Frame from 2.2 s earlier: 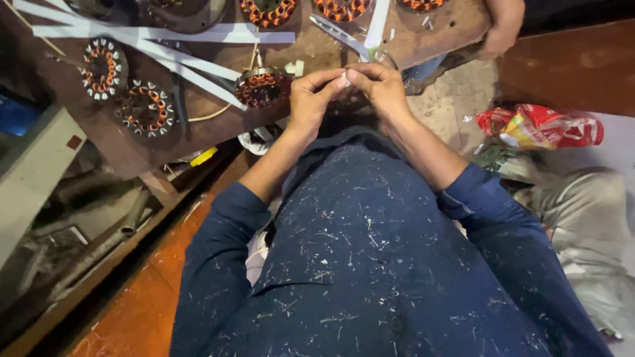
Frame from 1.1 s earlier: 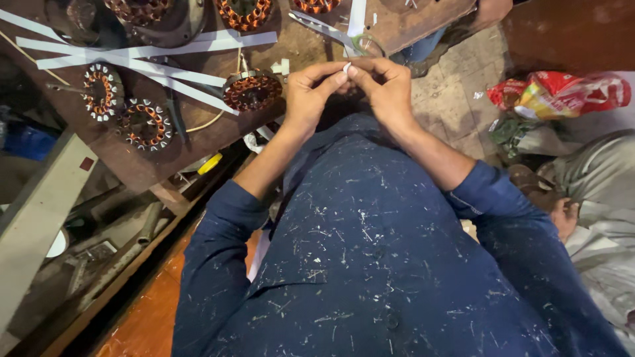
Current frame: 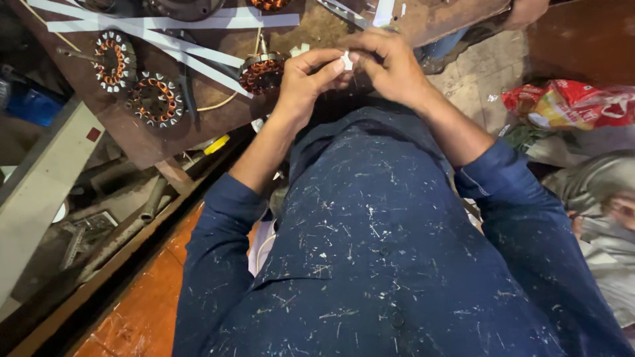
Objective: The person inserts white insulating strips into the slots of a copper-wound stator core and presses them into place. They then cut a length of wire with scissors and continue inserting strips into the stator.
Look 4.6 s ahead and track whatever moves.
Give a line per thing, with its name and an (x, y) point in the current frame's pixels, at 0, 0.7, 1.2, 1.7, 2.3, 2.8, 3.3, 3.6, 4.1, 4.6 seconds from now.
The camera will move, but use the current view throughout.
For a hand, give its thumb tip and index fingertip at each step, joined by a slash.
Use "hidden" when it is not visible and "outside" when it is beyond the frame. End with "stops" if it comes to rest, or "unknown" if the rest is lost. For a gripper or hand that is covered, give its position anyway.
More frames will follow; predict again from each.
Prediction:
green-handled scissors: (357, 20) (357, 20) (360, 32) (355, 65) (358, 68) (364, 39) (376, 13) stops
small white insulating strip: (346, 61) (344, 54) (334, 55) (333, 30) (339, 41) (328, 55) (341, 66) (341, 66) (342, 70) (335, 75)
left hand: (339, 63)/(345, 56) (340, 65)/(341, 51) (333, 59)/(335, 51) (331, 32)/(332, 22) (335, 48)/(335, 39) (327, 55)/(324, 47) (335, 77)/(332, 57) (332, 70)/(332, 61) (336, 76)/(333, 67) (330, 77)/(329, 71)
right hand: (353, 59)/(343, 45) (352, 54)/(351, 41) (386, 54)/(383, 20) (351, 124)/(355, 49) (349, 128)/(358, 48) (383, 86)/(370, 43) (349, 63)/(344, 58) (350, 62)/(344, 58) (345, 65)/(342, 66) (348, 78)/(335, 64)

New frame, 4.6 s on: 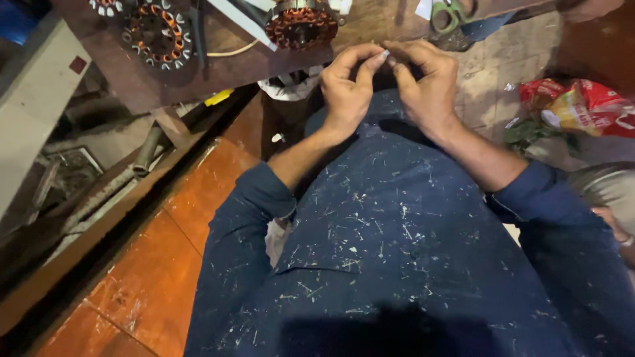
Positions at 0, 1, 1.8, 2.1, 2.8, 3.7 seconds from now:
copper-wound stator core: (302, 26) (314, 36) (328, 7) (327, 4) outside outside
small white insulating strip: (386, 55) (398, 19) (353, 13) (349, 2) outside outside
left hand: (379, 55)/(379, 49) (319, 39)/(287, 17) (340, 24)/outside (343, 18)/outside (341, 8)/outside (343, 13)/outside
right hand: (399, 61)/(391, 42) (400, 18)/(404, 20) (367, 18)/(360, 8) outside (347, 19)/(335, 6) (361, 1)/outside

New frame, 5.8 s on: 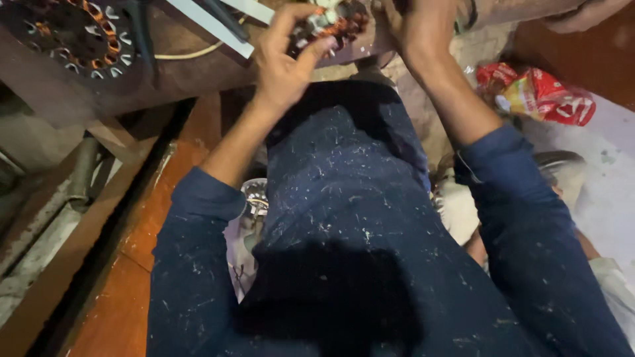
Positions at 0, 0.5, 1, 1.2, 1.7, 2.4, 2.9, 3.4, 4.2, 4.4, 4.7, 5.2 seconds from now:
copper-wound stator core: (330, 26) (331, 20) (315, 18) (311, 28) (315, 12) (316, 16) (336, 45) (342, 33) (337, 32) (332, 31) (327, 30) (317, 31)
small white insulating strip: hidden hidden (326, 29) (330, 31) (329, 10) (324, 5) (346, 52) hidden hidden hidden hidden hidden
small white insulating strip: hidden hidden hidden hidden hidden hidden hidden hidden (387, 50) (388, 22) (347, 42) (331, 47)
left hand: (334, 36)/(323, 8) (338, 34)/(325, 8) (324, 29)/(325, 12) (326, 32)/(319, 2) (325, 24)/outside (328, 29)/(320, 8) (341, 62)/(333, 27) (342, 55)/(339, 25) (340, 42)/(329, 16) (335, 41)/(330, 19) (334, 40)/(329, 22) (327, 36)/(323, 17)
right hand: outside outside (347, 24)/(337, 18) (352, 29)/(340, 25) (354, 21)/(343, 9) (343, 20)/(329, 12) (350, 55)/(351, 13) (410, 19)/(412, 14) (390, 60)/(386, 47) (398, 23)/(402, 21) (365, 45)/(360, 41) (351, 40)/(343, 33)

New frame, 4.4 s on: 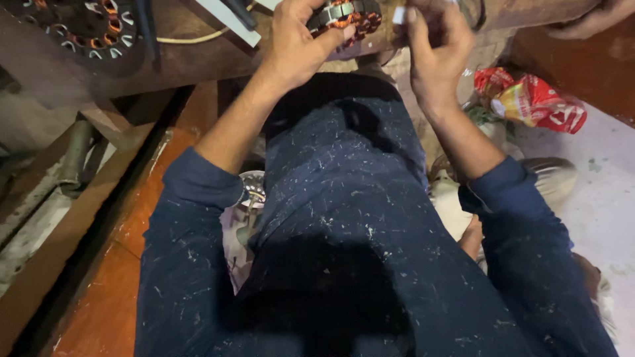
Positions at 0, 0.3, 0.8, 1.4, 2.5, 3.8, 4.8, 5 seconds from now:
copper-wound stator core: (344, 19) (339, 18) (329, 19) (335, 15) (328, 16) (349, 59) (338, 31) (332, 24)
small white insulating strip: (399, 15) (362, 27) (345, 32) (355, 16) (344, 10) hidden hidden hidden
left hand: (347, 29)/(343, 7) (345, 29)/(342, 10) (339, 25)/(337, 5) (344, 25)/(338, 10) (341, 22)/(340, 17) (354, 73)/(343, 47) (346, 43)/(333, 6) (343, 38)/(334, 3)
right hand: (408, 17)/(412, 14) (378, 32)/(375, 26) (365, 27)/(358, 18) (373, 17)/(365, 12) (362, 20)/(350, 16) (362, 72)/(369, 45) (398, 41)/(395, 31) (371, 46)/(364, 37)

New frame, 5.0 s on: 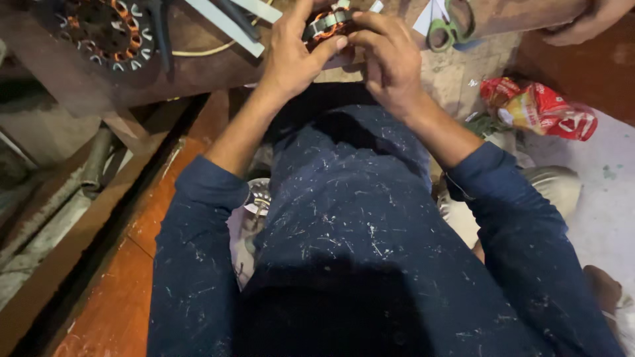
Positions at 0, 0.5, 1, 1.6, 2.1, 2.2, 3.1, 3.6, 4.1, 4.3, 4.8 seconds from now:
left hand: (342, 39)/(332, 6) (340, 31)/(333, 23) (338, 36)/(331, 27) (338, 31)/(335, 26) (342, 26)/(340, 28) (344, 30)/(339, 36) (341, 24)/(342, 29) (342, 23)/(343, 33) (347, 30)/(341, 23) (342, 32)/(337, 28) (343, 35)/(342, 29)
right hand: (368, 45)/(360, 36) (361, 31)/(346, 26) (352, 28)/(346, 26) (358, 26)/(347, 23) (356, 26)/(342, 21) (352, 28)/(340, 24) (368, 16)/(355, 18) (370, 20)/(356, 21) unknown

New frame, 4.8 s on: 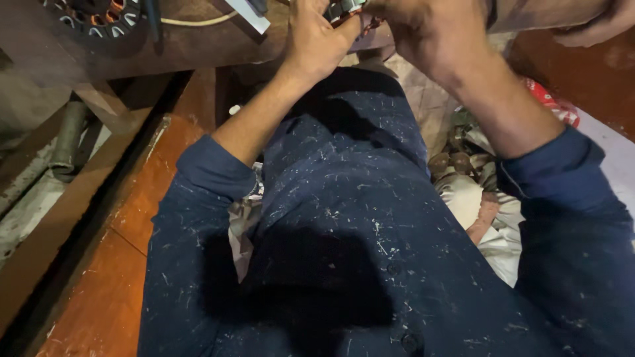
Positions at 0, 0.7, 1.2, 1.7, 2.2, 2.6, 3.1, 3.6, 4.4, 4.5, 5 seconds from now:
copper-wound stator core: (349, 9) (371, 37) (369, 42) (369, 39) (357, 10) (360, 9) outside (360, 0) (356, 1) stops
small white insulating strip: hidden hidden hidden hidden (403, 2) (396, 17) (381, 7) outside (380, 7) (375, 9) outside
left hand: (364, 14)/(364, 6) (371, 56)/(374, 17) (373, 62)/(365, 31) (375, 58)/(372, 22) (355, 18)/outside (367, 18)/outside (364, 14)/outside (353, 17)/outside (360, 15)/outside (357, 15)/outside (367, 4)/outside
right hand: (397, 11)/(371, 9) (389, 39)/outside (378, 57)/(389, 26) (398, 47)/(403, 14) (393, 45)/(405, 13) (408, 23)/(414, 16) (387, 6)/(390, 2) (370, 47)/(372, 32) (395, 12)/(391, 8) stops

